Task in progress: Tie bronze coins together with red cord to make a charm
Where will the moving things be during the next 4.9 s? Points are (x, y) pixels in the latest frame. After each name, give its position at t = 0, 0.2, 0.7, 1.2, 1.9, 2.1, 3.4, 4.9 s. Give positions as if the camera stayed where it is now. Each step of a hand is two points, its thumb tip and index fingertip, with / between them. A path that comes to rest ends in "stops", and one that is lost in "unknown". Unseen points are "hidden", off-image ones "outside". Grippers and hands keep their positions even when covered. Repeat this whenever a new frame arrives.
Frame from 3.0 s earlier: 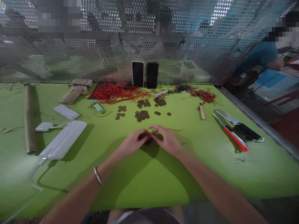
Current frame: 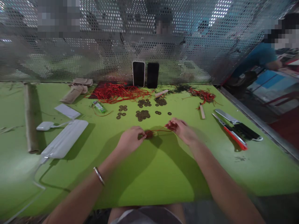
bronze coin charm with red cord: (149, 134) (148, 134) (153, 136) (154, 140) (154, 137) stops
left hand: (145, 137)/(146, 137) (145, 135)/(146, 136) (142, 125)/(143, 131) (148, 129)/(146, 138) (151, 142)/(154, 138) (151, 141)/(154, 137) (148, 137)/(150, 135) (145, 127)/(148, 129)
right hand: (172, 119)/(171, 123) (177, 115)/(176, 119) (165, 123)/(167, 131) (162, 133)/(166, 138) (159, 141)/(155, 133) (159, 141)/(155, 134) (162, 139)/(161, 136) (174, 120)/(167, 120)

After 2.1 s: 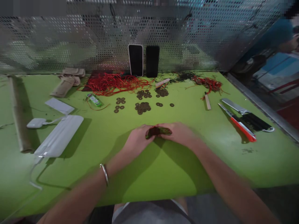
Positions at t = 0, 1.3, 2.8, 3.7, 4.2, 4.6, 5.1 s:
bronze coin charm with red cord: (155, 131) (156, 129) (155, 131) (160, 141) (156, 133) (152, 131) (162, 141)
left hand: (152, 136)/(156, 131) (149, 132)/(151, 128) (145, 122)/(149, 124) (163, 138)/(162, 137) (156, 126)/(160, 127) (154, 125)/(153, 123) (145, 118)/(136, 104)
right hand: (160, 135)/(156, 128) (163, 133)/(162, 129) (178, 112)/(170, 113) (174, 137)/(162, 138) (168, 121)/(166, 114) (153, 134)/(150, 120) (157, 127)/(153, 123)

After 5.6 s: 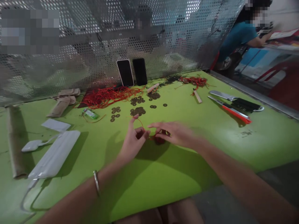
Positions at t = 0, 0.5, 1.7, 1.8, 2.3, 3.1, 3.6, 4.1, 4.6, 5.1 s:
bronze coin charm with red cord: (159, 139) (159, 139) (160, 139) (160, 139) (160, 139) (160, 139) (152, 123) (154, 118) (156, 113) (154, 126)
left hand: (150, 131)/(138, 116) (157, 139)/(144, 118) (154, 138)/(154, 136) (153, 137)/(153, 136) (156, 141)/(159, 134) (133, 128)/(135, 128) unknown
right hand: (157, 136)/(148, 128) (160, 140)/(152, 139) (159, 136)/(157, 136) (159, 136)/(157, 137) (159, 134)/(157, 135) (176, 113)/(172, 115) (189, 108)/(184, 109) (195, 105)/(189, 106) (200, 101)/(195, 101) (191, 107)/(187, 106)

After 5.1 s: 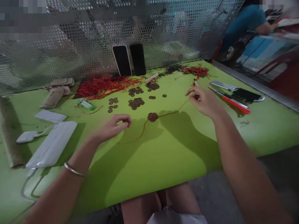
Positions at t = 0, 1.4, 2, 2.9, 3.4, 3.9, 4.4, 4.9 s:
left hand: (129, 122)/(128, 126) (151, 119)/(152, 118) (150, 120)/(151, 119) (148, 120)/(151, 115) (149, 120)/(153, 115) (152, 121)/(150, 118) (152, 120)/(153, 120) (150, 121)/(152, 119)
right hand: (191, 98)/(187, 96) (160, 115)/(154, 115) (160, 114)/(158, 115) (168, 107)/(165, 100) (164, 116)/(164, 115) (162, 121)/(163, 122) (162, 123)/(163, 124) (154, 122)/(158, 120)

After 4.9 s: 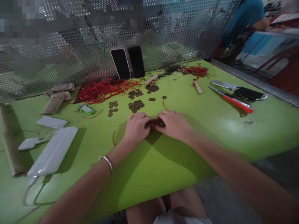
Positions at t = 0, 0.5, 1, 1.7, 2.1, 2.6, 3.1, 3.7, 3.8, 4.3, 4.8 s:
bronze coin charm with red cord: (153, 124) (153, 123) (131, 129) (109, 141) (109, 141) (108, 142) (107, 143) (111, 141) stops
wooden-handled carving knife: (198, 87) (198, 87) (198, 87) (198, 87) (198, 87) (198, 87) (198, 87) (198, 87) (198, 87) (198, 87) (209, 80)
left hand: (150, 123)/(153, 122) (150, 123)/(150, 124) (133, 129)/(132, 129) (110, 143)/(111, 140) (113, 142)/(113, 138) (113, 143)/(113, 140) (111, 143)/(112, 141) (156, 134)/(158, 130) (165, 129)/(167, 128) (168, 124)/(170, 125) (169, 125)/(169, 125)
right hand: (155, 125)/(159, 122) (158, 126)/(159, 125) (168, 126)/(167, 126) (174, 125)/(172, 126) (174, 126)/(172, 126) (176, 126)/(174, 126) (177, 126)/(174, 126) (176, 125)/(174, 125) (176, 125)/(174, 124) (193, 89)/(190, 88) (204, 80)/(201, 80)

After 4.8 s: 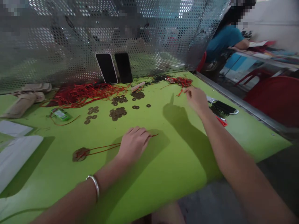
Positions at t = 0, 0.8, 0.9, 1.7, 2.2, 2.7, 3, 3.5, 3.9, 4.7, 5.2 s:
wooden-handled carving knife: (191, 93) (164, 115) (170, 114) (166, 119) (163, 118) (166, 125) (165, 119) (167, 123) (170, 121) (164, 120) (164, 121)
right hand: (186, 93)/(184, 92) (155, 125)/(159, 128) (156, 124)/(160, 129) (154, 127)/(159, 131) (151, 126)/(158, 132) (152, 130)/(159, 135) (154, 125)/(158, 131) (154, 127)/(159, 133) (155, 126)/(160, 133) (154, 126)/(158, 132) (154, 126)/(158, 132)

